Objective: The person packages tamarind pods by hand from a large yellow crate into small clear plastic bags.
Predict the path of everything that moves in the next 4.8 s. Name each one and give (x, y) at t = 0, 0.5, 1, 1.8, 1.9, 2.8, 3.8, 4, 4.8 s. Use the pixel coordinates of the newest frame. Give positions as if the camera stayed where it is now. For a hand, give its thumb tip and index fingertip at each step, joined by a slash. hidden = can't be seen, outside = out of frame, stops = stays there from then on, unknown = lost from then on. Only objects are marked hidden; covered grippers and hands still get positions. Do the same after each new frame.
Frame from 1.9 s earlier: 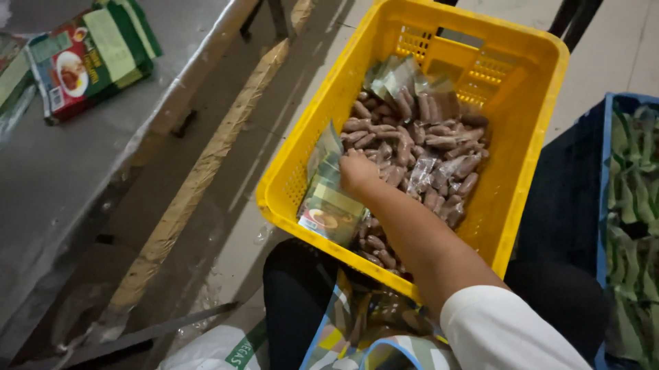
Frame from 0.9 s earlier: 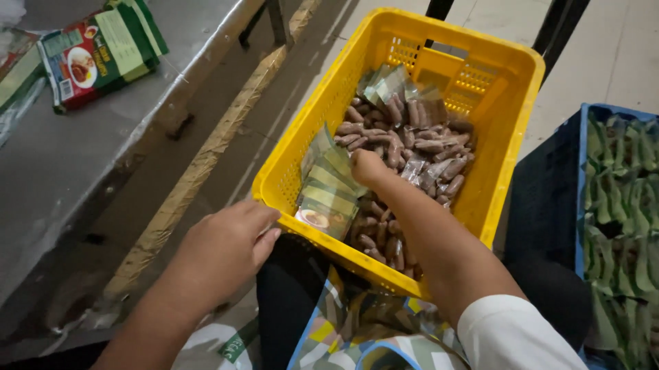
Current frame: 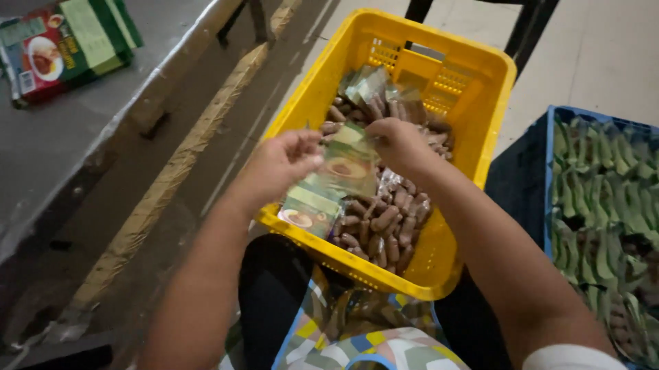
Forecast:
green printed plastic pouch: (348, 166) (391, 175) (396, 176) (443, 121) (444, 122) (436, 134) (428, 137) (425, 140) (429, 113)
brown tamarind pod: hidden hidden hidden hidden hidden hidden (362, 130) (385, 120) hidden
left hand: (314, 164)/(315, 137) (245, 121)/(231, 97) (371, 155)/(380, 141) (448, 141)/(435, 128) (449, 132)/(441, 125) (360, 135)/(337, 118) (358, 142)/(353, 131) (382, 130)/(384, 116) (410, 130)/(408, 132)
right hand: (373, 146)/(365, 137) (413, 166)/(407, 145) (413, 158)/(414, 140) (442, 117)/(446, 119) (457, 104)/(457, 113) (456, 116)/(450, 101) (441, 116)/(439, 109) (438, 118)/(436, 110) (443, 105)/(444, 86)

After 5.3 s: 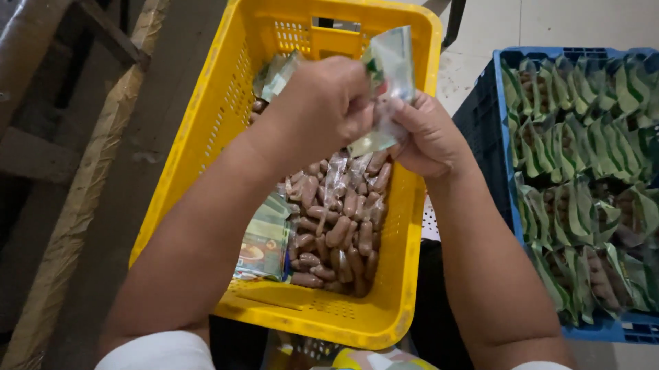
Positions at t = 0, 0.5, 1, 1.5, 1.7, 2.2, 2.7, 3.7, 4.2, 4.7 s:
green printed plastic pouch: (385, 90) (378, 79) (373, 74) (377, 77) (375, 81) (388, 87) (387, 91) (416, 70) (374, 103) (412, 86)
brown tamarind pod: hidden (379, 118) (370, 118) (372, 120) (368, 119) (386, 126) (393, 123) (406, 117) (379, 145) (397, 136)
brown tamarind pod: hidden hidden hidden (335, 74) (363, 91) (385, 98) (397, 97) (418, 95) (384, 124) (405, 115)
brown tamarind pod: hidden hidden hidden hidden hidden hidden hidden hidden (357, 100) (408, 95)
left hand: (370, 108)/(355, 115) (274, 123)/(277, 124) (277, 119)/(275, 119) (330, 77)/(320, 49) (353, 98)/(344, 83) (378, 101)/(364, 101) (367, 109)/(356, 114) (341, 128)/(345, 126) (337, 112)/(337, 110) (389, 90)/(382, 96)
right hand: (393, 104)/(377, 98) (403, 84)/(384, 78) (408, 59)/(372, 83) (414, 66)/(380, 74) (409, 65)/(375, 77) (402, 84)/(391, 80) (406, 85)/(372, 85) (465, 62)/(427, 52) (415, 84)/(369, 80) (432, 78)/(410, 76)

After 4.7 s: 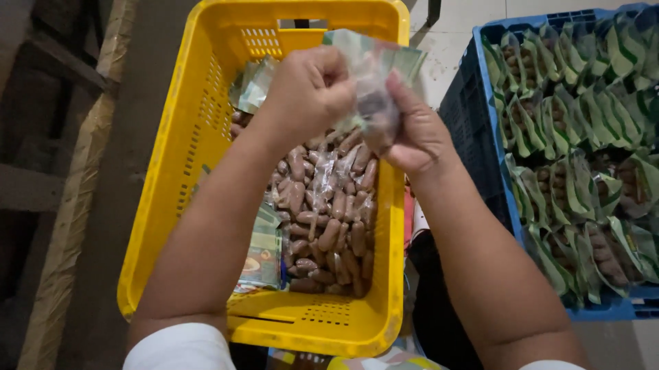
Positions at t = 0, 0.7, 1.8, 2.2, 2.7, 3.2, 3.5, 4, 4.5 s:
green printed plastic pouch: (373, 84) (390, 70) (355, 110) (377, 94) (394, 77) (372, 85) (337, 94) (342, 101) (335, 105)
brown tamarind pod: (363, 138) (388, 123) (355, 152) (365, 137) (370, 133) (376, 128) (344, 134) (346, 138) (339, 145)
brown tamarind pod: (368, 115) (397, 99) hidden hidden hidden (382, 105) (350, 115) (354, 121) (346, 126)
brown tamarind pod: (369, 95) (405, 77) hidden hidden hidden (388, 85) (356, 97) (360, 104) (352, 108)
brown tamarind pod: hidden hidden (340, 101) (370, 83) (382, 73) (395, 63) (362, 78) (365, 85) (355, 89)
brown tamarind pod: hidden hidden hidden hidden hidden hidden hidden (316, 181) (246, 99)
left hand: (349, 91)/(340, 99) (358, 130)/(355, 127) (351, 90)/(325, 101) (359, 68)/(340, 82) (336, 48)/(340, 38) (360, 174)/(356, 167) (342, 167)/(338, 157) (314, 196)/(305, 186) (245, 123)/(246, 114)
right hand: (391, 73)/(373, 72) (452, 53)/(397, 50) (362, 95)/(351, 90) (387, 78)/(375, 74) (423, 62)/(402, 53) (421, 63)/(380, 58) (386, 65)/(346, 79) (392, 60)/(367, 89) (384, 62)/(354, 80)

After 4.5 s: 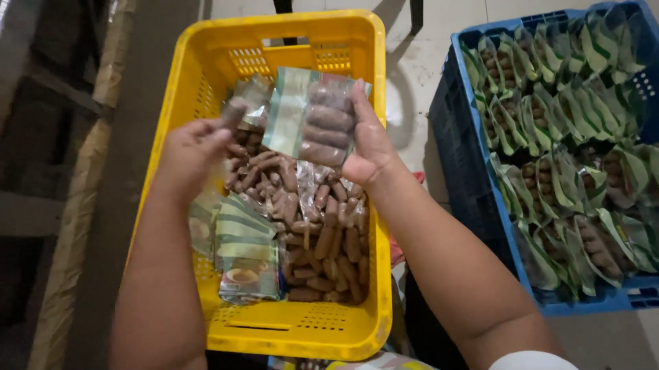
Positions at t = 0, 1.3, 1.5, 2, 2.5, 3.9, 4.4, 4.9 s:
green printed plastic pouch: (314, 116) (304, 142) (302, 142) (303, 146) (301, 147) (309, 141) (318, 117) (308, 134)
brown tamarind pod: (321, 154) (310, 181) (309, 180) (311, 182) (309, 185) hidden (324, 155) (318, 171)
brown tamarind pod: (326, 136) (311, 163) (309, 163) (311, 165) (311, 167) hidden (329, 135) (321, 152)
brown tamarind pod: (331, 118) (311, 147) (308, 147) (310, 148) (308, 151) hidden hidden (323, 136)
brown tamarind pod: (333, 100) (307, 131) (304, 131) (306, 132) (306, 135) hidden hidden (323, 118)
brown tamarind pod: (233, 115) (299, 113) (297, 114) (300, 118) (301, 117) hidden hidden (322, 101)
left hand: (232, 138)/(233, 130) (290, 131)/(284, 141) (288, 132)/(273, 129) (278, 123)/(273, 128) (274, 124)/(269, 132) (252, 183)/(236, 194) unknown
right hand: (358, 73)/(331, 91) (315, 110)/(300, 126) (312, 112)/(296, 126) (318, 114)/(302, 118) (317, 111)/(294, 125) (325, 123)/(311, 135) (329, 112)/(327, 108) (343, 99)/(322, 117)

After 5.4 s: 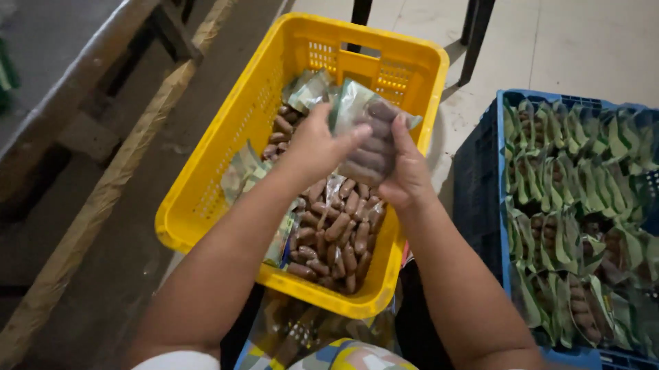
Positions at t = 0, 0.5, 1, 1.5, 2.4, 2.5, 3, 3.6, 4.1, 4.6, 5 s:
green printed plastic pouch: (369, 132) (369, 95) (355, 104) stops
green printed plastic pouch: hidden hidden hidden (271, 200) (271, 200) (271, 200) (268, 186) (343, 134) (337, 145) (360, 148) (366, 147)
left hand: (372, 136)/(323, 96) (373, 75)/(368, 86) (322, 134)/(315, 130) (278, 188)/(279, 181) (283, 189)/(284, 172) (283, 187)/(283, 169) (263, 171)/(264, 168) (340, 120)/(338, 136) (338, 139)/(334, 142) (321, 238)/(323, 242) (317, 241)/(324, 238)
right hand: (407, 112)/(371, 118) (459, 103)/(456, 99) (440, 103)/(437, 98) (385, 122)/(382, 116) (362, 138)/(356, 132) (362, 137)/(356, 130) (363, 141)/(356, 140) (351, 139)/(344, 134) (362, 128)/(365, 138) (391, 129)/(377, 110) (389, 120)/(379, 118)

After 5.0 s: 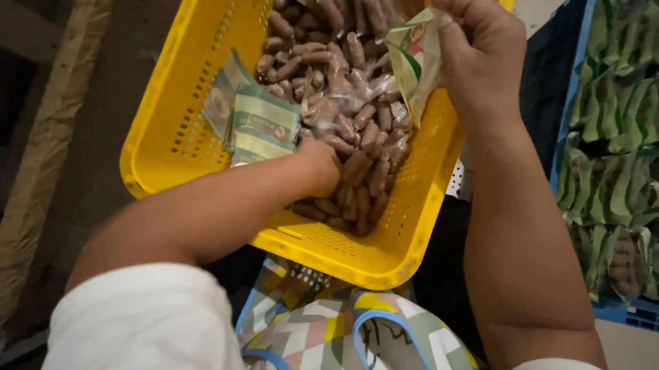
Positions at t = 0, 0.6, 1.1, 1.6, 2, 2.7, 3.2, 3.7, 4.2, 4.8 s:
green printed plastic pouch: (415, 64) (407, 69) (381, 58) (378, 50) (376, 66) (407, 24) (395, 33) (409, 35) (401, 40) (411, 19)
brown tamarind pod: (336, 144) (365, 51) hidden hidden hidden (389, 18) (387, 24) (386, 31) (384, 37) hidden
left hand: (331, 179)/(338, 173) (352, 75)/(345, 87) (355, 97)/(348, 105) (354, 71)/(353, 87) (357, 72)/(344, 80) (364, 1)/(359, 35) (367, 56)/(358, 52) (371, 42)/(362, 54) (368, 26)/(351, 45) (322, 29)/(330, 21)
right hand: (447, 15)/(431, 11) (423, 29)/(416, 6) (367, 65)/(351, 58) outside (383, 40)/(394, 39) (410, 13)/(393, 3) (406, 18)/(405, 23) (390, 30)/(390, 25) (389, 27)/(378, 23) (427, 11)/(402, 8)

